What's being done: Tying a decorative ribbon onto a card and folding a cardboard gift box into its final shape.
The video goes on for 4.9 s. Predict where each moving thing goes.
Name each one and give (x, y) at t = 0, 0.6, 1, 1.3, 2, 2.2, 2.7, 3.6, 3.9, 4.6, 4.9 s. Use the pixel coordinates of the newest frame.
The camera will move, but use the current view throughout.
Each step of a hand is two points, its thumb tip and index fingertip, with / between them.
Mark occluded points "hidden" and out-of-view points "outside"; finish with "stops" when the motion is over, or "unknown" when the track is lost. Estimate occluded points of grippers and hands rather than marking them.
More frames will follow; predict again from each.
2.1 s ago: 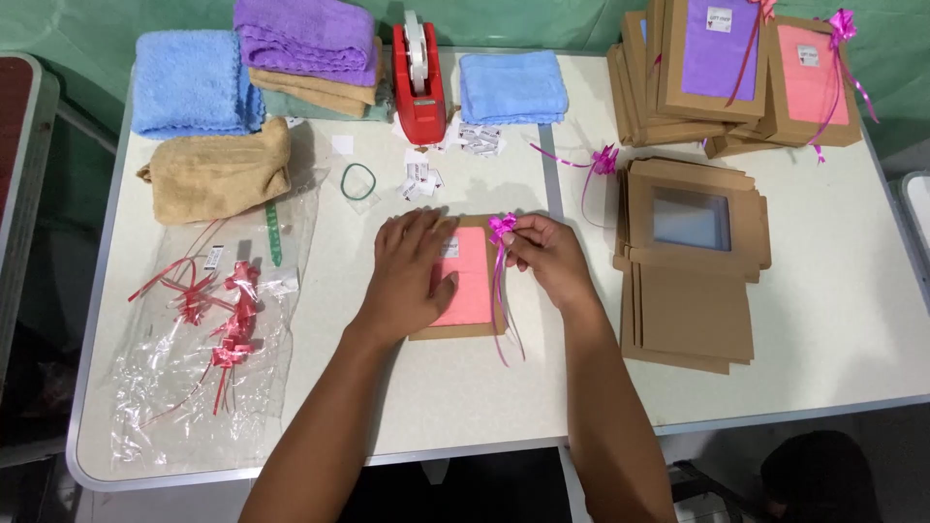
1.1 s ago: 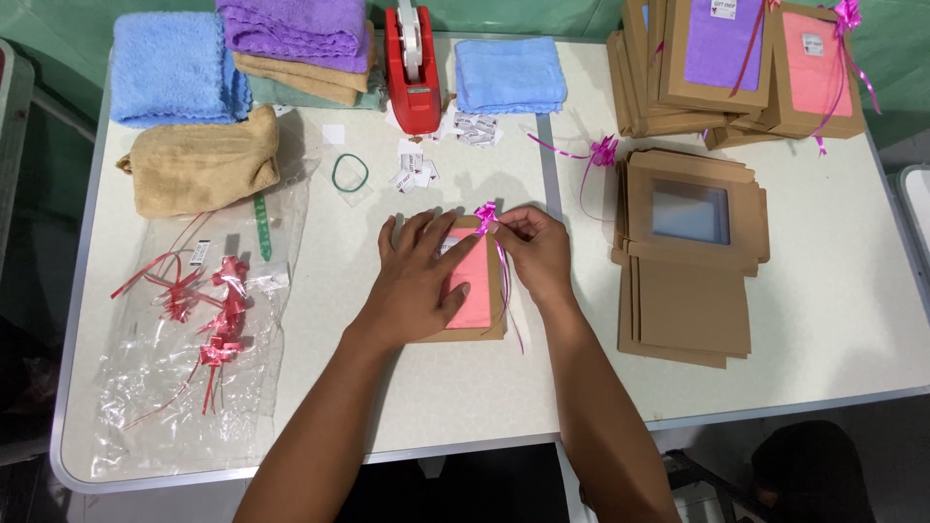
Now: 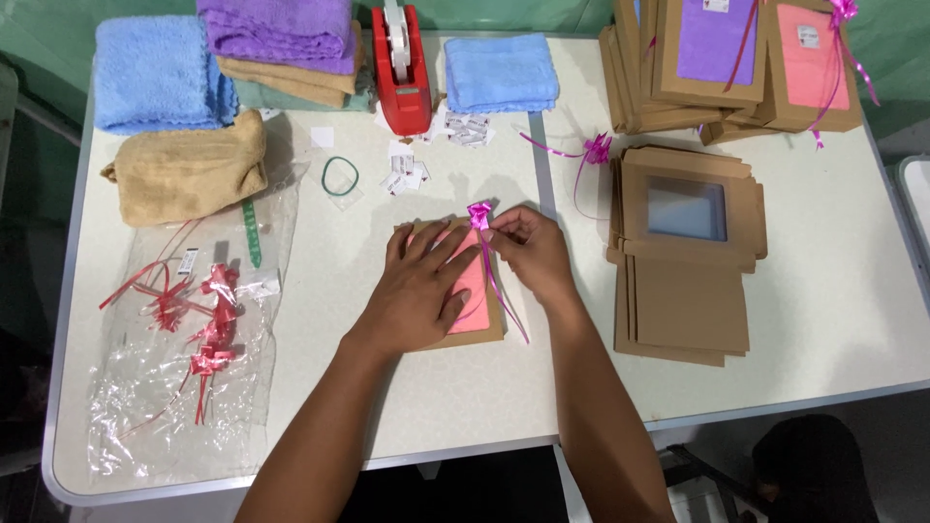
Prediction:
magenta ribbon bow: (480, 216) (480, 221) (479, 220) (475, 223) (472, 229) stops
left hand: (466, 292)/(480, 251) (465, 294)/(479, 253) (464, 296)/(479, 252) (470, 286)/(475, 234) (450, 277)/(476, 239) stops
right hand: (487, 236)/(491, 229) (488, 237)/(479, 208) (489, 243)/(500, 214) (486, 249)/(490, 233) (474, 273)/(495, 278) (466, 279)/(492, 270) (488, 274)/(496, 276) (475, 271)/(493, 284) (488, 271)/(496, 281) (485, 273)/(491, 284) (488, 238)/(483, 224)

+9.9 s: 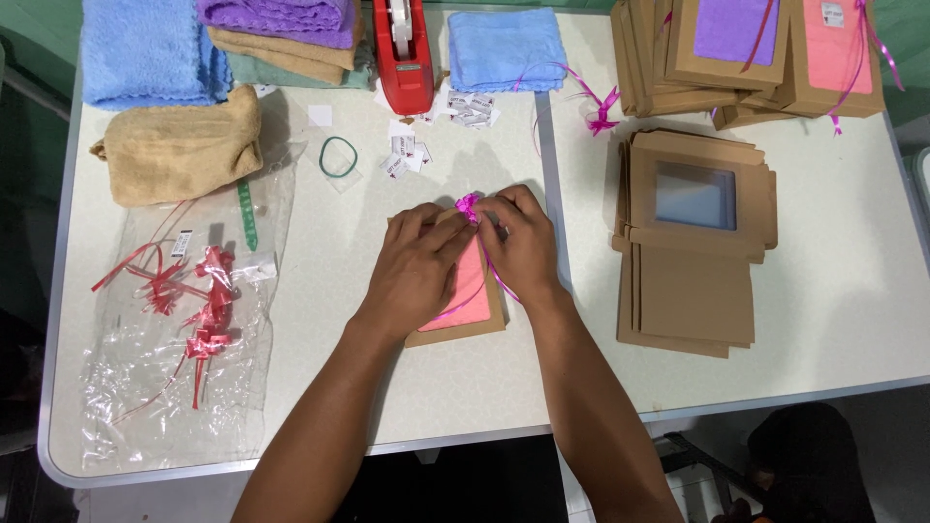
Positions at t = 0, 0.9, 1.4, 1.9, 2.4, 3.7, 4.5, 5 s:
piece of clear tape: hidden hidden hidden hidden hidden (414, 88) (428, 113) (471, 196)
right hand: (482, 211)/(475, 209) (484, 211)/(474, 209) (482, 212)/(475, 210) (496, 199)/(488, 192) (431, 58)/(419, 63) (413, 81)/(417, 92) (431, 100)/(426, 97) (480, 206)/(477, 167)

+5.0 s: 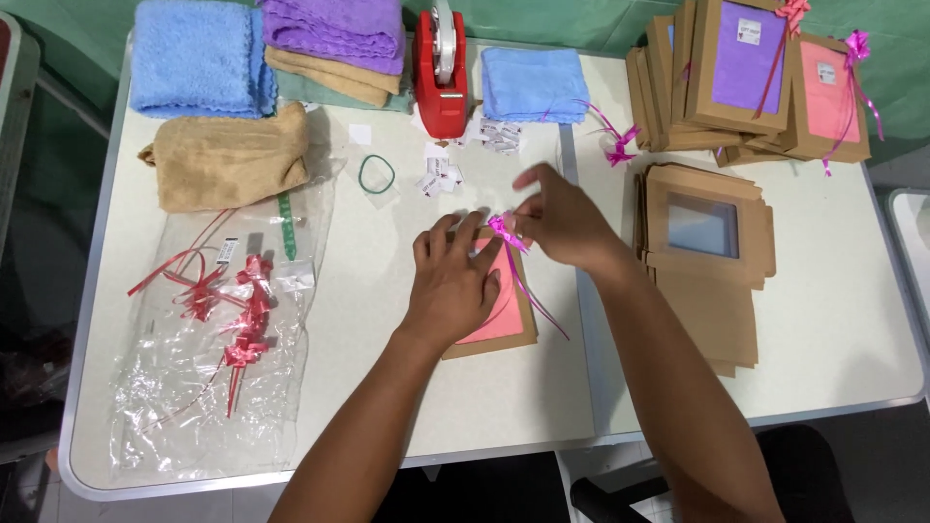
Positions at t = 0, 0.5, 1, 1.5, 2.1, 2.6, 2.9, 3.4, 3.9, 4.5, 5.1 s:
right hand: (519, 225)/(515, 189) (508, 235)/(509, 217) (505, 235)/(508, 213) (503, 234)/(510, 209) (498, 231)/(510, 205) (499, 228)/(511, 206) (499, 233)/(509, 208) (499, 232)/(507, 209) (500, 226)/(506, 205) (502, 231)/(505, 211) (503, 234)/(506, 222)

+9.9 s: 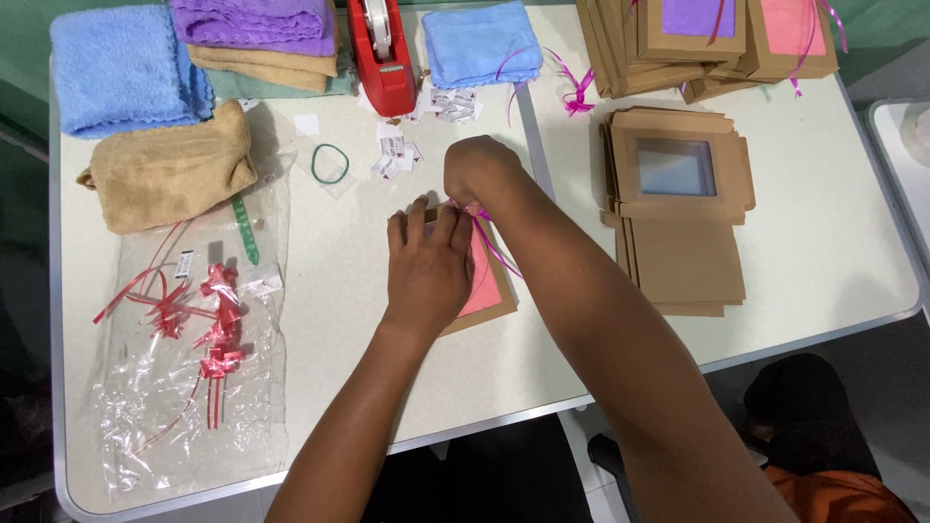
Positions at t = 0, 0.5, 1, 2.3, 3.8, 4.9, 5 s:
right hand: (465, 198)/(472, 203) (473, 200)/(478, 199) (468, 190)/(468, 184) (475, 204)/(492, 185) (470, 212)/(479, 198) (482, 214)/(487, 197) (482, 213)/(487, 198)

